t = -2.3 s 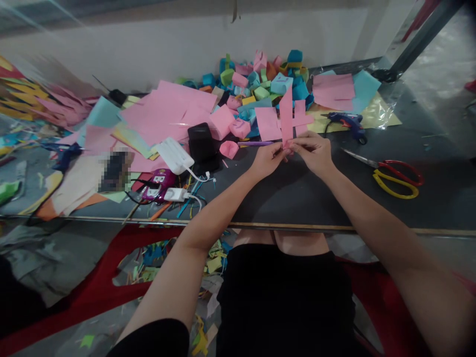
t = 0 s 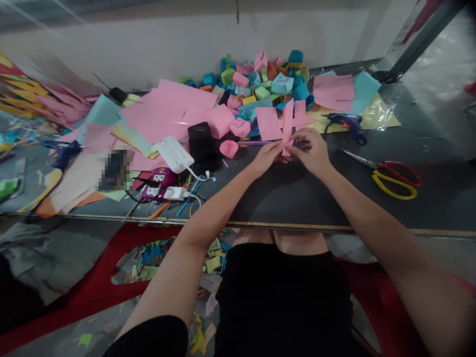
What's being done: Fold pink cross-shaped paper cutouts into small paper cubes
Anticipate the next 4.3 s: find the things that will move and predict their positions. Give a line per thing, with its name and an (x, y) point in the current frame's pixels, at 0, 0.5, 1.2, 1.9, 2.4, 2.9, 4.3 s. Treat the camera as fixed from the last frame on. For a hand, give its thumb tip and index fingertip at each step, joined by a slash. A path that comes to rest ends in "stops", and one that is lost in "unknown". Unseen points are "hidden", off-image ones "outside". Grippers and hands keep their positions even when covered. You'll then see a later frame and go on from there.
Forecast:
folded pink paper piece: (287, 127) (293, 125) (296, 127) stops
left hand: (288, 142)/(291, 147) (295, 151)/(294, 158) (298, 156)/(293, 159) (297, 155)/(293, 160) (298, 154)/(292, 161) (293, 144)/(293, 159) (297, 150)/(295, 159)
right hand: (283, 147)/(288, 139) (286, 145)/(292, 150) (283, 148)/(292, 154) (285, 148)/(294, 155) (286, 148)/(294, 155) (288, 145)/(297, 154) (289, 144)/(298, 152)

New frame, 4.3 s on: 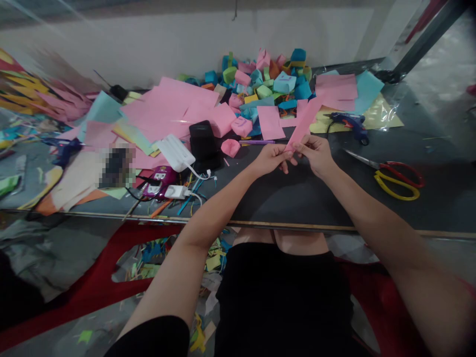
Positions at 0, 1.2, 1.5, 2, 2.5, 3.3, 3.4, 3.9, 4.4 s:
folded pink paper piece: (303, 126) (293, 134) (290, 129) (285, 125) (297, 144) (288, 160) (288, 157) (286, 151) (289, 150)
left hand: (300, 149)/(297, 158) (294, 150)/(286, 158) (293, 142)/(284, 156) (291, 139)/(281, 151) (298, 157)/(285, 162) (292, 146)/(286, 140) (291, 145)/(286, 139) (288, 137)/(284, 142) (293, 144)/(289, 129)
right hand: (292, 144)/(300, 152) (285, 150)/(295, 153) (286, 148)/(291, 150) (282, 154)/(293, 160) (301, 133)/(298, 139) (288, 144)/(288, 145) (289, 143)/(288, 145) (286, 146)/(288, 149) (289, 143)/(289, 143)

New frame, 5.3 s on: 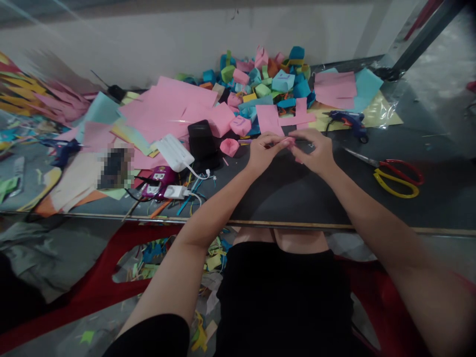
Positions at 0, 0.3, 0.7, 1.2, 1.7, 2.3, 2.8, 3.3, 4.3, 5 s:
folded pink paper piece: (289, 143) (291, 137) (295, 125) (294, 126) (294, 128) (292, 129) (289, 129) (289, 130) (293, 133) (295, 133)
left hand: (289, 140)/(287, 142) (297, 150)/(289, 142) (295, 139)/(291, 148) (293, 141)/(294, 147) (291, 144)/(294, 150) (291, 147)/(290, 146) (294, 146)/(290, 153) (295, 148)/(295, 143) (297, 149)/(296, 157) (299, 144)/(297, 157)
right hand: (284, 146)/(287, 138) (295, 137)/(289, 142) (298, 135)/(293, 130) (291, 140)/(293, 146) (289, 141)/(292, 147) (289, 139)/(294, 142) (291, 140)/(291, 142) (285, 145)/(287, 145) (287, 145)/(293, 128) (294, 139)/(295, 148)

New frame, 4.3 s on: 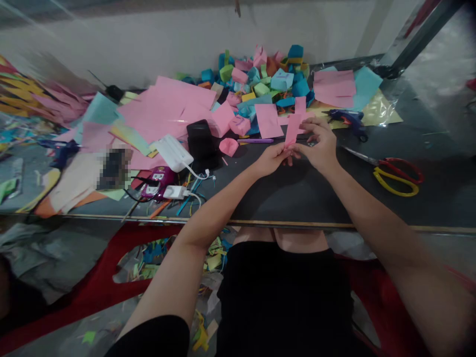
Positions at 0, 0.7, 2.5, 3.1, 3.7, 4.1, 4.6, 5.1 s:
folded pink paper piece: (292, 132) (294, 132) (277, 136) (279, 128) (283, 128) (281, 129) (286, 135) (285, 134)
right hand: (287, 144)/(292, 127) (293, 138)/(295, 147) (278, 151)/(283, 157) (283, 143)/(286, 148) (282, 147)/(290, 146) (282, 151)/(286, 152) (288, 142)/(290, 144) (285, 146)/(288, 145)

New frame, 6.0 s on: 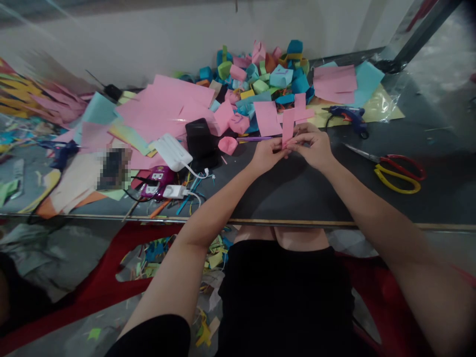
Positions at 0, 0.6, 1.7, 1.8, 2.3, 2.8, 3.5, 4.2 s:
left hand: (294, 149)/(291, 149) (294, 155)/(291, 155) (293, 146)/(292, 150) (293, 147)/(292, 151) (293, 150)/(294, 154) (295, 148)/(294, 153) (283, 129)/(285, 139) (289, 136)/(291, 137)
right hand: (282, 146)/(287, 146) (286, 138)/(290, 143) (286, 142)/(288, 142) (286, 141)/(288, 142) (286, 141)/(292, 146) (289, 139)/(293, 144) (280, 155)/(283, 151) (285, 142)/(288, 140)

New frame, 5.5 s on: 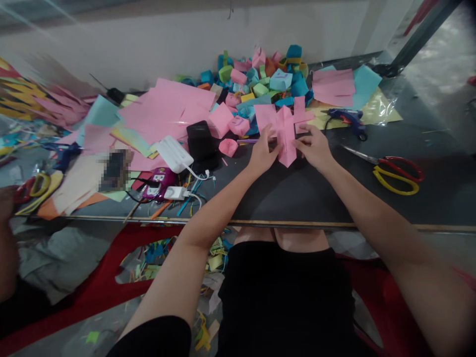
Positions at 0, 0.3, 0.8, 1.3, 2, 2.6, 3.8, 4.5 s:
folded pink paper piece: (286, 136) (285, 150) (283, 157) (282, 157) (282, 157) (288, 157) (289, 159) (290, 163)
left hand: (282, 143)/(280, 131) (274, 150)/(286, 149) (271, 154)/(281, 158) (270, 158)/(276, 159) (267, 152)/(276, 157) (274, 158)/(281, 159) (276, 162)/(283, 163) (283, 170)/(283, 167)
right hand: (287, 142)/(294, 129) (287, 152)/(288, 141) (291, 156)/(280, 152) (286, 158)/(279, 159) (287, 161)/(276, 148) (293, 160)/(296, 158) (291, 166)/(293, 164) (292, 173)/(293, 172)

